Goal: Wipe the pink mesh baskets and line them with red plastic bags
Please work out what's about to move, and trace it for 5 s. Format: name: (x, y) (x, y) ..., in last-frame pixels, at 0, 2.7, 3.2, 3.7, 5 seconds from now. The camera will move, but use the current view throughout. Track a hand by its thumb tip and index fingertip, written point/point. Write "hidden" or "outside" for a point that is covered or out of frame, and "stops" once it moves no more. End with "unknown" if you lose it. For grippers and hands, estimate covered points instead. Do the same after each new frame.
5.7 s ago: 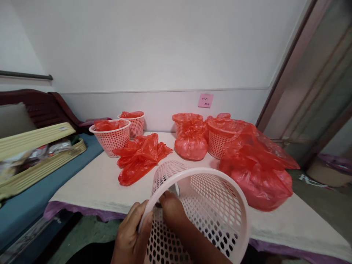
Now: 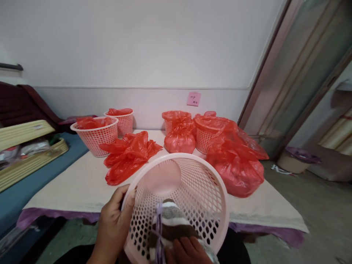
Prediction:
pink mesh basket: (175, 204) (163, 202) (160, 196) (166, 196) (157, 205)
striped cloth with purple trim: hidden hidden hidden (140, 224) (160, 197)
left hand: (136, 193)/(136, 186) (148, 161)/(149, 163) (154, 159)/(154, 161) (146, 176)/(149, 165) (154, 183)/(160, 173)

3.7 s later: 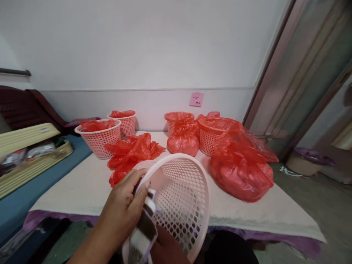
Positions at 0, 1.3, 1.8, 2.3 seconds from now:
pink mesh basket: (169, 204) (161, 213) (152, 216) (156, 219)
striped cloth with purple trim: (143, 231) (163, 202) (172, 198) (171, 212)
left hand: (148, 182)/(152, 169) (157, 189)/(163, 178) (145, 184)/(151, 171) (148, 190)/(153, 178)
right hand: (146, 236)/(141, 237) (164, 212)/(165, 210) (177, 197)/(176, 195) (185, 201)/(179, 195)

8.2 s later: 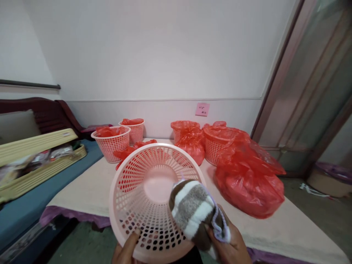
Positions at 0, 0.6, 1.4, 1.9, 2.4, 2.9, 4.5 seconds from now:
pink mesh basket: (157, 199) (151, 197) (149, 192) (162, 198) (158, 185) (158, 194) (159, 198)
striped cloth with purple trim: (197, 213) (189, 200) (168, 202) (200, 183) (161, 207) (198, 199) (202, 201)
left hand: (141, 227)/(136, 221) (150, 243)/(158, 241) (160, 222)/(165, 220) (159, 228)/(163, 218) (149, 212)/(146, 198) (155, 191)/(156, 187) (157, 219)/(156, 213)
right hand: (205, 221)/(201, 202) (198, 204)/(196, 193) (170, 228)/(169, 208) (200, 191)/(197, 180) (159, 224)/(154, 212) (193, 209)/(190, 196) (198, 209)/(195, 196)

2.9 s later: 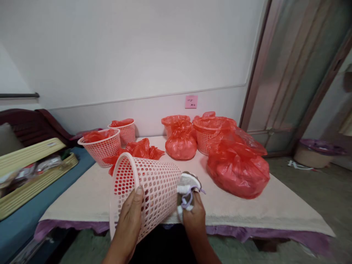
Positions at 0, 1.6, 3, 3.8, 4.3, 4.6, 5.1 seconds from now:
striped cloth with purple trim: (188, 191) (193, 192) (175, 205) (188, 190) (187, 192) (159, 221) (178, 204)
left hand: (140, 190)/(143, 186) (143, 217)/(144, 211) (155, 200)/(160, 193) (155, 221)/(159, 214) (147, 190)/(150, 189) (148, 176)/(154, 179) (163, 192)/(169, 185)
right hand: (184, 201)/(180, 189) (189, 200)/(185, 188) (163, 227)/(165, 206) (181, 206)/(179, 191) (182, 207)/(178, 193) (152, 241)/(149, 222) (163, 220)/(167, 206)

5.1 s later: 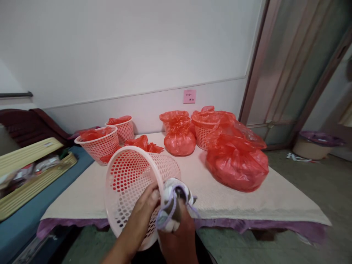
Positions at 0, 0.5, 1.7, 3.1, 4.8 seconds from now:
pink mesh basket: (141, 188) (138, 192) (144, 183) (149, 184) (150, 177)
striped cloth with purple trim: (175, 201) (187, 188) (154, 217) (175, 195) (179, 208)
left hand: (158, 190)/(166, 183) (137, 242)/(148, 226) (138, 172)/(147, 171) (144, 204)/(144, 195) (162, 181)/(162, 170)
right hand: (160, 218)/(164, 203) (177, 192)/(177, 182) (138, 247)/(145, 222) (166, 222)/(163, 199) (162, 223)/(169, 207)

